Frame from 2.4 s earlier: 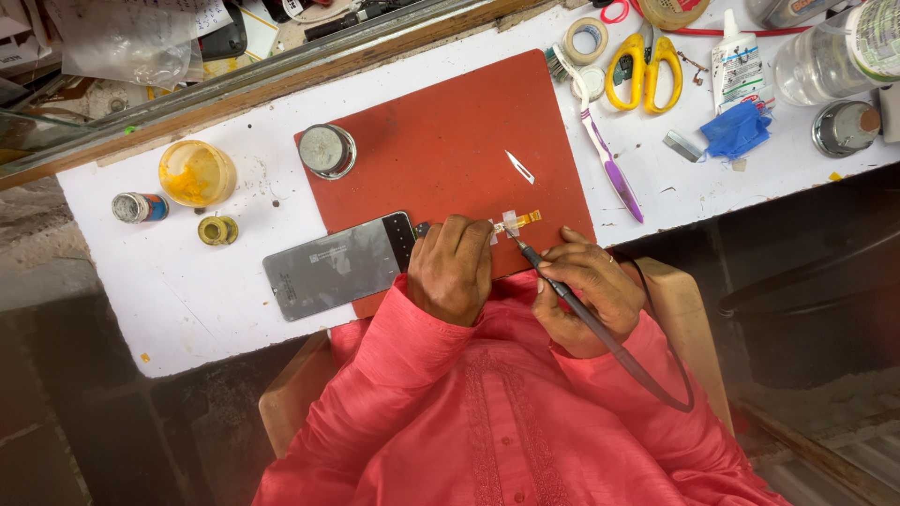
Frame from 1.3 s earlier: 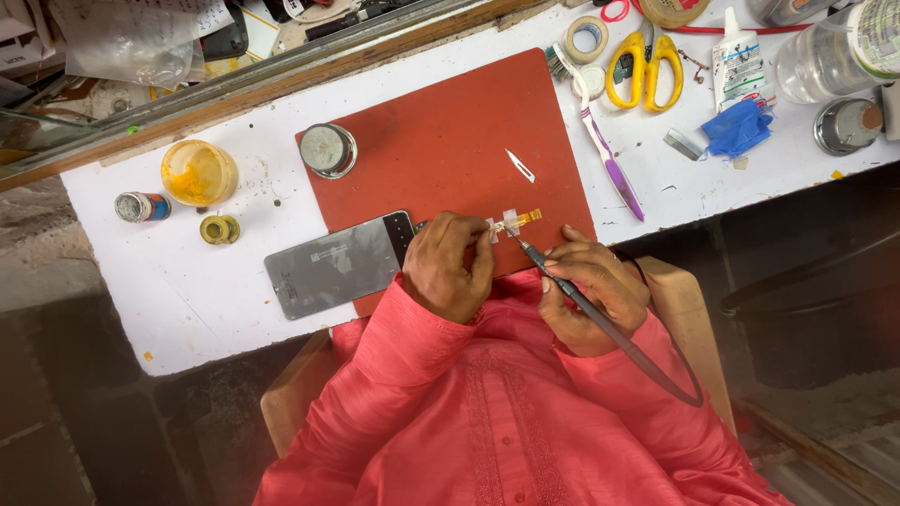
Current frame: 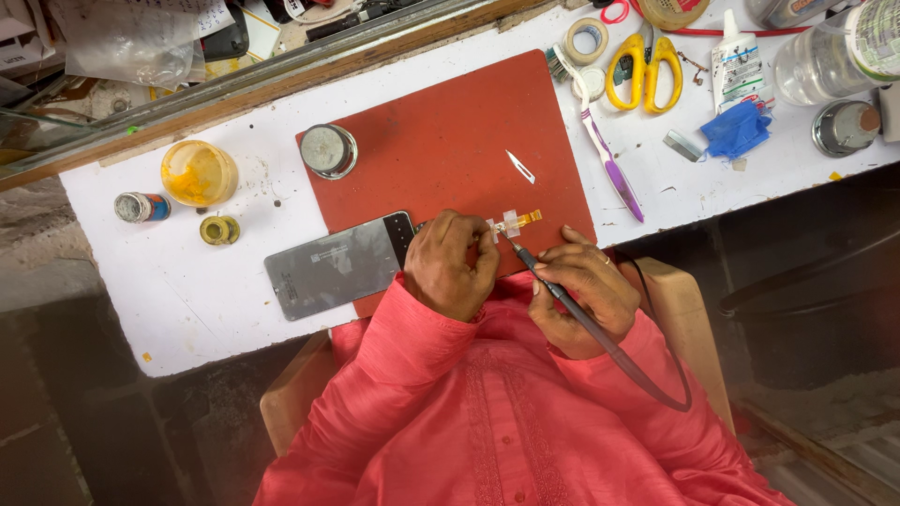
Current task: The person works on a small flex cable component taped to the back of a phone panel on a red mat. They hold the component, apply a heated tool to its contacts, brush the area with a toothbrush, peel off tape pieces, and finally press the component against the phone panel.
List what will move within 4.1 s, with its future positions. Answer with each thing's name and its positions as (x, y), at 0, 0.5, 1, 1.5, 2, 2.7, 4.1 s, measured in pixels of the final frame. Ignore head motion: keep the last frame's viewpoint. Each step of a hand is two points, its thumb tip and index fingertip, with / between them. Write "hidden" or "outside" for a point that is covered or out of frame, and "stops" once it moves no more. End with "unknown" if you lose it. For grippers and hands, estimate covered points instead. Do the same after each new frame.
soldering iron: (557, 291) (556, 291) (556, 290) (556, 290) (556, 290) (555, 290) (591, 283)
left hand: (486, 236)/(480, 231) (486, 235)/(480, 232) (488, 234)/(481, 232) (486, 235)/(480, 230) (487, 235)/(481, 231) (487, 234)/(481, 229) (479, 211)/(473, 209)
right hand: (537, 276)/(542, 265) (536, 276)/(542, 265) (535, 275)/(542, 265) (535, 275)/(541, 265) (535, 275)/(541, 265) (536, 275)/(541, 265) (568, 273)/(581, 262)

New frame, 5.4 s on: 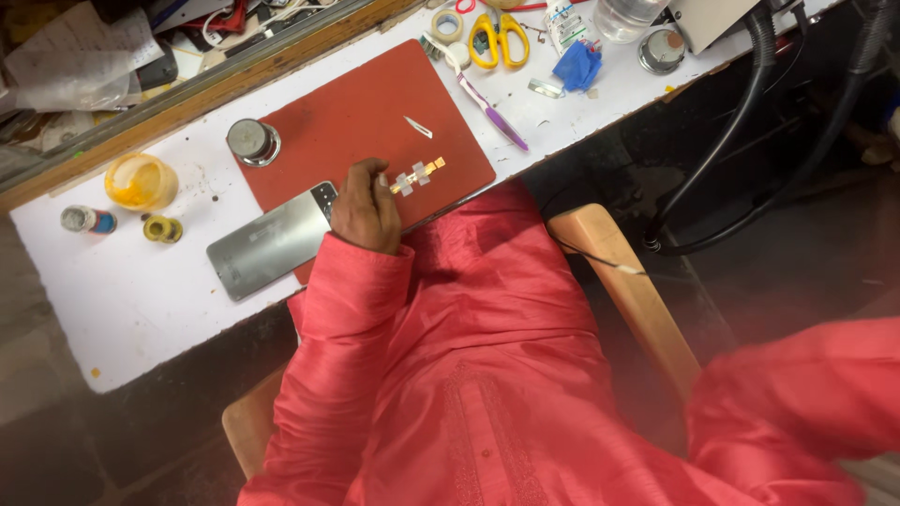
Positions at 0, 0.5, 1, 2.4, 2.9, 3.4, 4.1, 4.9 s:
small silver scalpel blade: (419, 128) (419, 128) (419, 128) (419, 128) (419, 128) (419, 128) (423, 131) (427, 193)
left hand: (379, 167)/(380, 153) (384, 150)/(386, 135) (386, 149)/(388, 131) (374, 199)/(373, 184) (392, 201)/(390, 188) (412, 204)/(410, 196) (427, 194)/(424, 189) (414, 194)/(412, 190)

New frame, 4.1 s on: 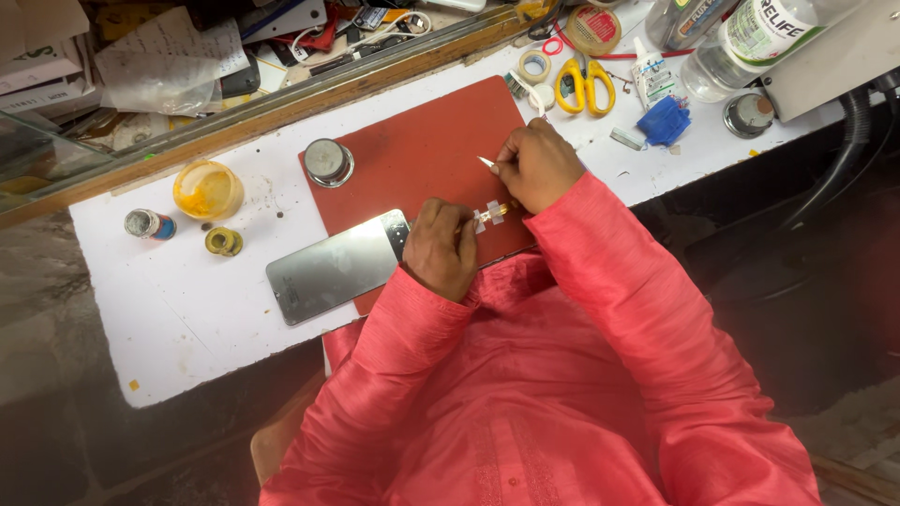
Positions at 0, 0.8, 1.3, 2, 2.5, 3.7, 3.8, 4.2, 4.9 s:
small silver scalpel blade: (491, 164) (494, 231) hidden hidden hidden hidden hidden hidden hidden
left hand: (469, 222)/(467, 216) (458, 221)/(458, 217) (458, 224)/(458, 218) (459, 215)/(455, 213) (456, 214)/(454, 212) (454, 217)/(454, 214) (455, 216)/(454, 214) (460, 219)/(459, 213) (429, 228)/(429, 222)
right hand: (489, 164)/(503, 160) (496, 239)/(494, 227) (483, 241)/(483, 235) (480, 240)/(479, 231) stops

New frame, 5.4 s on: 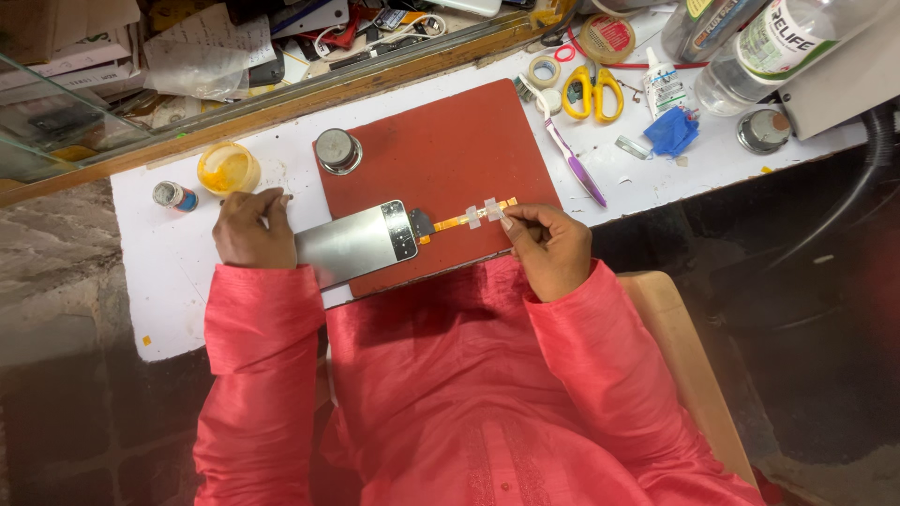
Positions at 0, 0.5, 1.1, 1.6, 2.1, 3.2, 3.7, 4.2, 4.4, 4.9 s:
small silver scalpel blade: (502, 216) (532, 210) hidden hidden hidden (571, 161) stops
purple and white toothbrush: (561, 145) (561, 145) (557, 124) (544, 139) (504, 93) hidden hidden hidden (753, 227) (541, 345)
left hand: (285, 190)/(282, 181) (266, 195)/(260, 165) (446, 317)/(447, 310) (458, 318)/(461, 306) (461, 322)/(464, 310) (457, 325)/(461, 313) (460, 327)/(465, 315) (467, 320)/(471, 310) (469, 325)/(472, 316) (482, 310)/(487, 294)
right hand: (505, 221)/(504, 214) (540, 219)/(539, 210) (567, 165)/(569, 160) (560, 158)/(568, 144) (502, 90)/(497, 68) unknown

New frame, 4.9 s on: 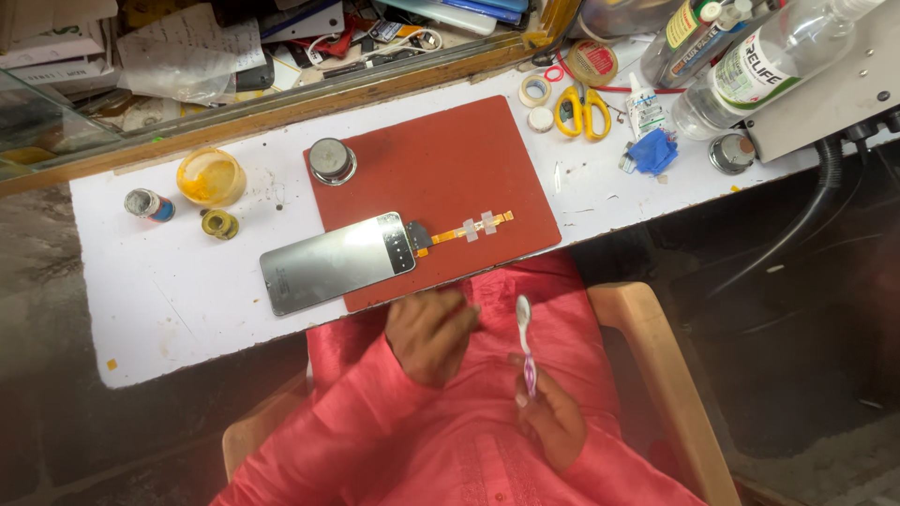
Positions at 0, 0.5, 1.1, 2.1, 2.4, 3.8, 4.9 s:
purple and white toothbrush: (527, 356) (517, 284) (509, 282) (511, 279) (519, 298) (519, 274) (511, 283)
left hand: (465, 321)/(471, 305) (479, 265)/(467, 231) (482, 267)/(467, 231) (482, 267)/(468, 231) (482, 267)/(468, 232) (479, 269)/(467, 234) (477, 269)/(459, 233)
right hand: (525, 390)/(515, 355) (537, 327)/(538, 296) (529, 340)/(520, 288) (533, 340)/(523, 289) (535, 347)/(525, 293) (538, 342)/(529, 287) (527, 336)/(524, 291)

